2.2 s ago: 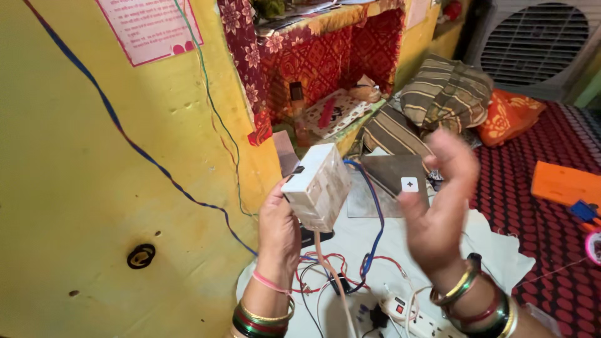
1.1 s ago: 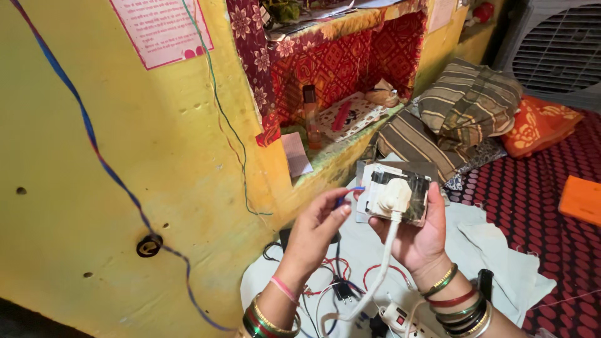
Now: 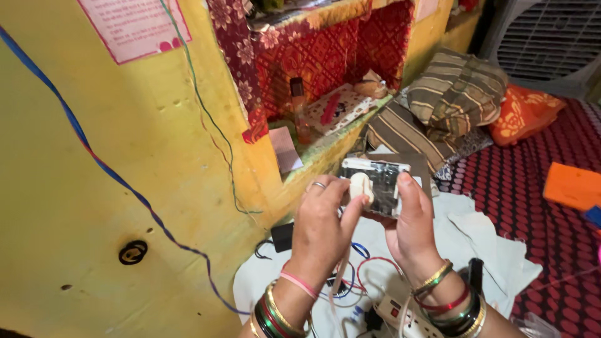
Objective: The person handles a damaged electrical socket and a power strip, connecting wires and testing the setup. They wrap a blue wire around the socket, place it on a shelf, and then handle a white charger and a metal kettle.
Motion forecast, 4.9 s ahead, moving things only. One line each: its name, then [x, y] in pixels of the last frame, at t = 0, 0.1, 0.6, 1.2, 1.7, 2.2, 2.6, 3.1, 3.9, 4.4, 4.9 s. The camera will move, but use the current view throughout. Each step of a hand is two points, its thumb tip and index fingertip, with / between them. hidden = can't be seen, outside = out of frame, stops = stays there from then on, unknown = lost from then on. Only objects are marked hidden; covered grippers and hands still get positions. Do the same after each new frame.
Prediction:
white socket box with black tape: [377, 187] [370, 189] [350, 248] [348, 265] [356, 255] [379, 252] [392, 233] [441, 173] [480, 122] [521, 122] [411, 186]
blue and red twisted wire: [207, 263] [207, 263] [207, 263] [207, 263] [207, 263] [207, 263] [207, 263] [207, 263] [207, 263] [293, 212] [280, 266]
small metal iron with black handle: [475, 274] [475, 274] [475, 274] [458, 291] [460, 276] [456, 269] stops
white plug with cord: [361, 189] [353, 190] [337, 243] [343, 259] [351, 249] [365, 245] [372, 230] [414, 165] [453, 121] [493, 122] [398, 190]
left hand: [361, 199]/[348, 188] [353, 200]/[341, 189] [339, 246]/[332, 245] [345, 261]/[338, 258] [351, 254]/[346, 248] [366, 248]/[360, 245] [368, 244]/[361, 233] [317, 236]/[312, 242] [380, 241]/[362, 210] [286, 207]/[291, 214] [268, 266]/[267, 256]
right hand: [406, 177]/[380, 169] [395, 183]/[376, 174] [421, 260]/[417, 258] [455, 293]/[458, 286] [462, 307]/[474, 293] [401, 279]/[403, 258] [393, 248]/[383, 224] [446, 187]/[428, 165] [567, 129]/[469, 108] [592, 128]/[509, 108] [442, 179]/[404, 173]

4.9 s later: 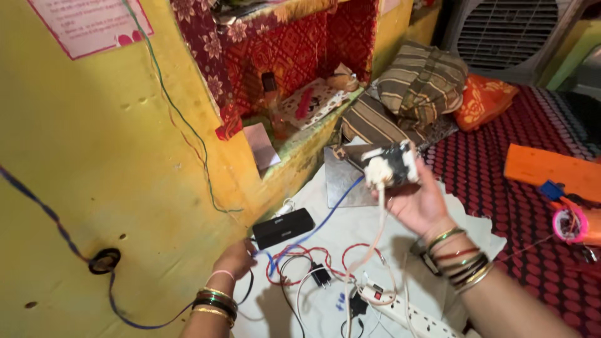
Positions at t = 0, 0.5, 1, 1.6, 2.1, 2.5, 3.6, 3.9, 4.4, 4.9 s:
white socket box with black tape: [391, 166] [400, 161] [449, 148] [299, 125] [83, 33] outside outside outside outside outside
blue and red twisted wire: [268, 258] [242, 224] [226, 209] [96, 164] [96, 164] [96, 164] outside outside outside outside
white plug with cord: [378, 172] [387, 167] [437, 153] [288, 139] [79, 66] outside outside outside outside outside
left hand: [256, 260]/[254, 250] [237, 217]/[233, 219] [216, 219]/[214, 225] [241, 174]/[244, 172] [105, 135]/[13, 41] outside outside outside outside outside
right hand: [419, 157]/[384, 155] [436, 156]/[385, 153] [488, 147]/[438, 137] [328, 112]/[298, 116] outside/[67, 12] outside outside outside outside outside

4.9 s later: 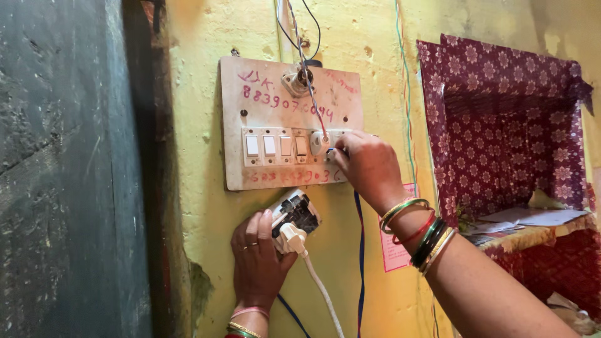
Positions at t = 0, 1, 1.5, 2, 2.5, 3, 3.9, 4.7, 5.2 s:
white socket box with black tape: [293, 216] [293, 215] [295, 215] [294, 214] [294, 215] [293, 216] [429, 291] outside outside
blue and red twisted wire: [362, 230] [369, 217] [369, 219] [373, 222] [356, 220] [359, 227] outside stops
white plug with cord: [291, 238] [292, 239] [293, 238] [293, 239] [293, 238] [292, 239] [427, 326] outside outside
left hand: [297, 246]/[265, 212] [295, 248]/[265, 212] [296, 247]/[266, 213] [297, 248]/[265, 213] [297, 247]/[266, 212] [296, 249]/[266, 213] [428, 317]/[404, 285] outside outside
right hand: [335, 151]/[343, 150] [361, 150]/[367, 152] [343, 146]/[350, 146] [336, 140]/[345, 138] [337, 141]/[344, 141] [336, 156]/[339, 156] outside outside outside

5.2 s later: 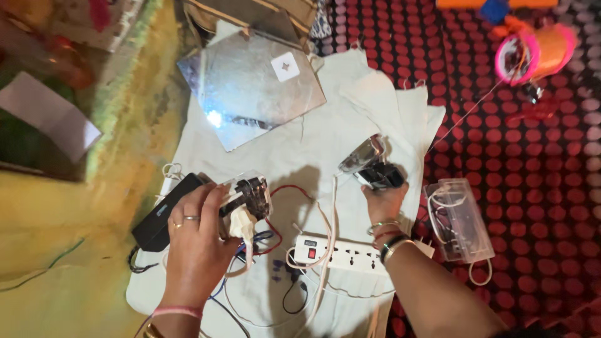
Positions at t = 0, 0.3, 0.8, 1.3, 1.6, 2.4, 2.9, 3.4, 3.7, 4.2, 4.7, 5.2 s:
white socket box with black tape: [244, 201] [249, 199] [252, 197] [215, 214] [192, 241] [208, 256] [216, 250] [212, 261] [213, 260] [209, 269] [212, 267] [201, 273]
small metal iron with black handle: [373, 164] [373, 163] [371, 163] [315, 203] [293, 220] [298, 225] [291, 232] [298, 229] [304, 226] [307, 230] [301, 227] [298, 222]
white plug with cord: [241, 223] [245, 222] [250, 219] [215, 240] [196, 267] [209, 276] [215, 269] [213, 280] [215, 280] [213, 289] [215, 287] [205, 295]
left hand: [236, 234]/[223, 188] [241, 235]/[229, 188] [242, 231]/[232, 185] [212, 250]/[186, 210] [192, 275]/[160, 240] [204, 284]/[177, 250] [207, 278]/[187, 244] [208, 287]/[182, 254] [212, 293]/[182, 257] [214, 299]/[177, 268] [216, 299]/[181, 267] [210, 305]/[168, 275]
right hand: [360, 184]/[384, 171] [353, 178]/[380, 172] [363, 182]/[388, 171] [331, 197]/[331, 197] [311, 210]/[305, 209] [318, 232]/[313, 217] [310, 246]/[309, 229] [320, 245]/[315, 225] [321, 249]/[318, 228] [326, 250]/[319, 229] [318, 253]/[314, 234] [318, 246]/[316, 229]

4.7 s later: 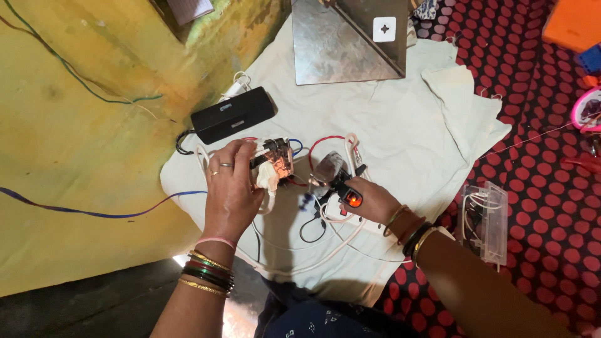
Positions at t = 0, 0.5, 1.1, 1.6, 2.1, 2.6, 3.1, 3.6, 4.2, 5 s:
white socket box with black tape: [271, 161] [262, 160] [264, 166] [243, 155] [232, 156] [223, 158] [200, 154] outside hidden hidden
small metal iron with black handle: [337, 179] [333, 177] [341, 178] [317, 108] [310, 133] [322, 131] [313, 149] stops
white plug with cord: [267, 177] [258, 179] [259, 183] [238, 171] [230, 173] [219, 179] [197, 175] [4, 153] hidden hidden
left hand: [260, 190]/[253, 145] [254, 192]/[242, 146] [256, 194]/[242, 151] [238, 185]/[217, 141] [229, 187]/[209, 142] [220, 193]/[197, 148] [198, 186]/[168, 143] [44, 167]/outside unknown
right hand: [342, 207]/[343, 191] [342, 203]/[345, 190] [346, 200]/[352, 193] [323, 137]/[326, 131] [315, 160]/[327, 145] [318, 158]/[331, 147] [314, 180]/[326, 177] [149, 127]/[143, 116] unknown

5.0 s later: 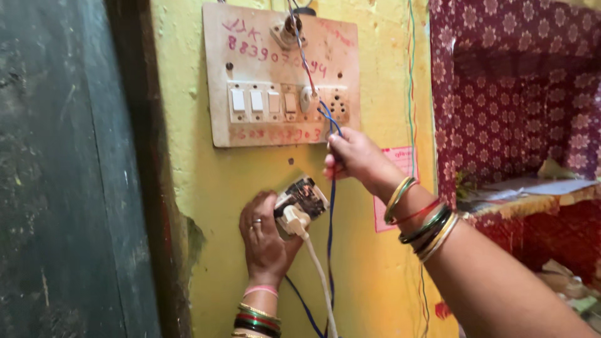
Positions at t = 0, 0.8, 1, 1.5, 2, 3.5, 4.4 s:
white socket box with black tape: [300, 204] [510, 255] [576, 277] outside outside outside outside
blue and red twisted wire: [333, 178] [540, 320] outside outside outside outside outside
white plug with cord: [295, 221] [506, 279] [573, 300] hidden hidden hidden hidden
left hand: [306, 224]/[274, 195] [490, 282]/[484, 237] [556, 312]/[517, 254] outside outside outside outside
right hand: [329, 134]/[329, 148] [525, 264]/[504, 246] [593, 279]/[578, 273] outside outside outside outside

